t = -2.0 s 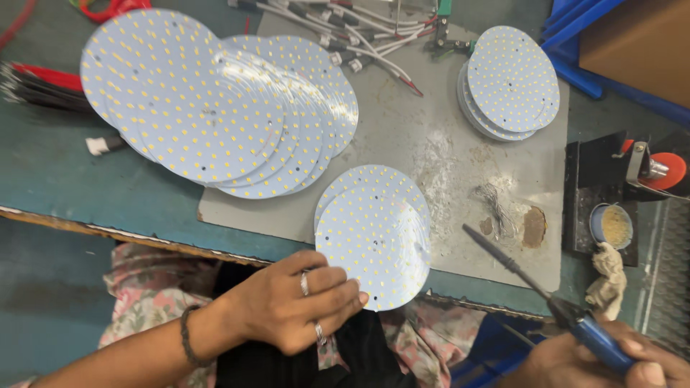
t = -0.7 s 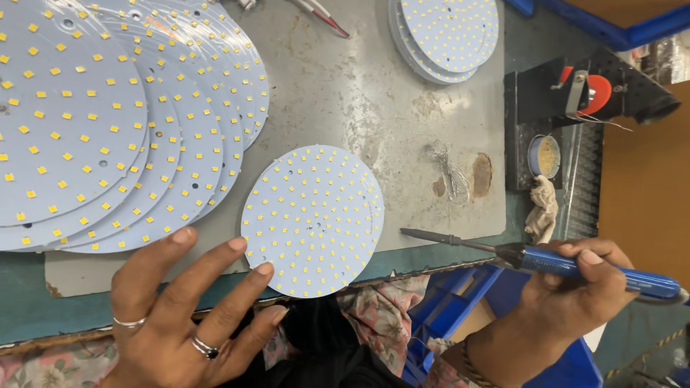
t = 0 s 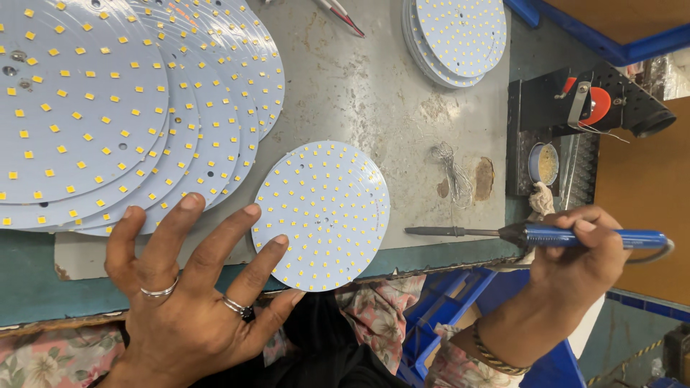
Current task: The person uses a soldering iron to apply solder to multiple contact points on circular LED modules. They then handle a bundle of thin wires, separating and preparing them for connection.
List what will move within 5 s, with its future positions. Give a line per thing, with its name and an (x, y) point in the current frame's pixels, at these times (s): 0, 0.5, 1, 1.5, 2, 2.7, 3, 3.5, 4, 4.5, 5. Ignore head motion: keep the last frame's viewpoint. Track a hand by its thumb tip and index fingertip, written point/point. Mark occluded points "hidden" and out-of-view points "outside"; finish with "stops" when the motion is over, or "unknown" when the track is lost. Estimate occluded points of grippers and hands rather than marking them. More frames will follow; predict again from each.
blue-handled soldering iron: (539, 235) (568, 252) (524, 258) (495, 253) (495, 268) (561, 273) (548, 263) (553, 265) (541, 252) (541, 256) (490, 258)
left hand: (301, 289)/(275, 244) (302, 290)/(275, 246) (303, 311)/(279, 264) (302, 316)/(277, 268) (302, 318)/(276, 267) (298, 304)/(271, 260) (302, 300)/(274, 257) (305, 300)/(275, 258) (304, 300)/(274, 258) (304, 303)/(273, 258) (303, 316)/(274, 271)
right hand: (589, 231)/(574, 235) (626, 250)/(600, 253) (590, 267)/(560, 268) (562, 263)/(539, 265) (557, 270)/(560, 279) (627, 293)/(610, 295) (613, 269)/(590, 279) (619, 269)/(595, 273) (603, 250)/(582, 256) (598, 253)/(581, 262) (566, 267)/(543, 272)

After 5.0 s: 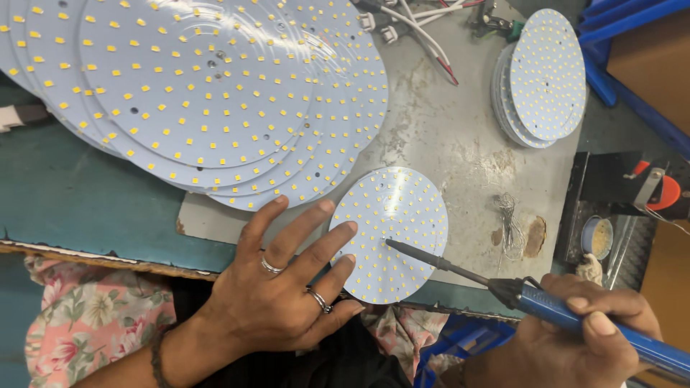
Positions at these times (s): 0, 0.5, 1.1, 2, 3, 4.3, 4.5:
blue-handled soldering iron: (532, 300) (524, 297) (527, 294) (607, 318) (689, 338) outside outside
bundle of thin silver wires: (508, 221) (508, 221) (508, 221) (508, 221) (522, 239) (476, 279) (468, 276)
left hand: (360, 312)/(340, 265) (358, 309)/(337, 265) (358, 308)/(337, 263) (403, 295)/(413, 269) (503, 243)/(492, 233) (460, 296)/(446, 283) (469, 296)/(452, 290)
right hand: (610, 322)/(584, 323) (599, 316)/(580, 316) (608, 314)/(593, 314) (627, 370)/(608, 337) (574, 341)/(593, 320) (568, 292)/(548, 255) (489, 288)/(468, 240)

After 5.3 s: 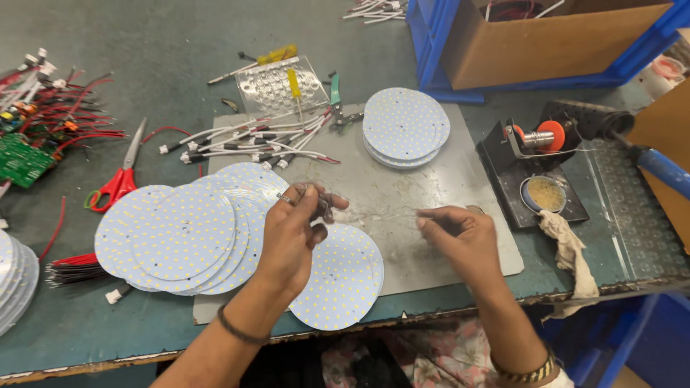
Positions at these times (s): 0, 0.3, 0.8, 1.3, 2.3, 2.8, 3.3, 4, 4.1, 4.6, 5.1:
bundle of thin silver wires: (343, 209) (353, 171) (347, 152) (391, 189) (410, 198) (355, 166) (394, 172) (391, 195) (391, 196) (370, 194) (406, 216)
left hand: (307, 186)/(315, 194) (320, 148)/(324, 155) (312, 128)/(314, 133) (366, 172)/(366, 140) (398, 192)/(389, 183) (344, 157)/(341, 147) (332, 193)/(335, 182) (387, 209)/(380, 205) (387, 220)/(380, 206) (395, 273)/(378, 216) (399, 253)/(393, 234)
right hand: (421, 223)/(419, 215) (439, 205)/(440, 199) (441, 217)/(440, 209) (456, 210)/(458, 206) (657, 340)/(654, 343) (614, 326)/(612, 330) (491, 304)/(494, 301) (509, 315)/(502, 293) (502, 270)/(499, 258) (378, 199)/(373, 184) (410, 222)/(415, 196)

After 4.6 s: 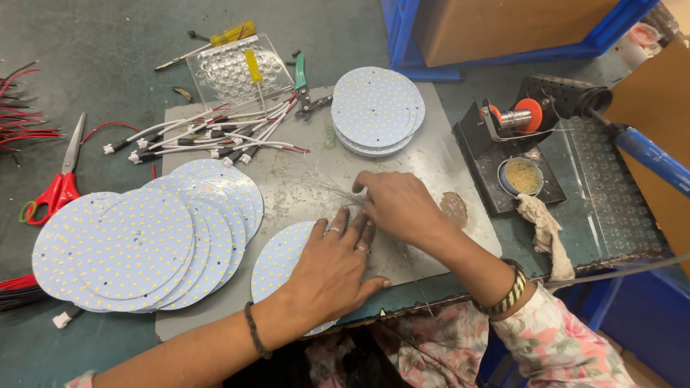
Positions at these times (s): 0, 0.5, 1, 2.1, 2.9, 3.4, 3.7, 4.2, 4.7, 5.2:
bundle of thin silver wires: (356, 198) (393, 224) (392, 242) (320, 217) (352, 233) (347, 230) (355, 235) (337, 227) (325, 226) (316, 225)
left hand: (385, 282)/(366, 221) (387, 263)/(380, 241) (378, 258)/(382, 258) (315, 226)/(324, 233) (343, 234)/(352, 245) (347, 236)/(350, 241) (350, 239)/(352, 247) (331, 222)/(333, 230) (319, 222)/(319, 232) (315, 225)/(315, 234)
right hand: (366, 202)/(360, 186) (399, 228)/(403, 199) (401, 240)/(409, 211) (441, 235)/(458, 208) (381, 256)/(376, 249) (391, 254)/(382, 254) (387, 255)/(377, 254) (395, 242)/(385, 245) (413, 241)/(406, 242) (427, 257)/(428, 237)

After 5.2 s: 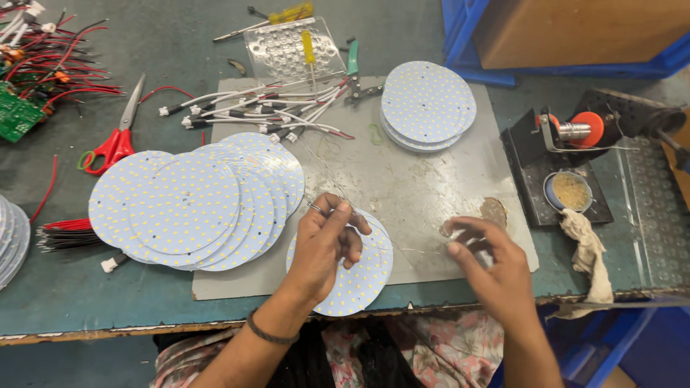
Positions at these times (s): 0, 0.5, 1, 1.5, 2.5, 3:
bundle of thin silver wires: (345, 205) (365, 223) (367, 227) (395, 238) (344, 207) (267, 162)
left hand: (344, 204)/(343, 214) (352, 213)/(354, 222) (363, 232)/(367, 244) (377, 262)/(373, 243) (306, 195)/(308, 191) (227, 144)/(229, 141)
right hand: (453, 247)/(455, 228) (382, 264)/(387, 242) (418, 274)/(414, 262) (456, 264)/(451, 254) (532, 291)/(526, 279) (615, 331)/(610, 320)

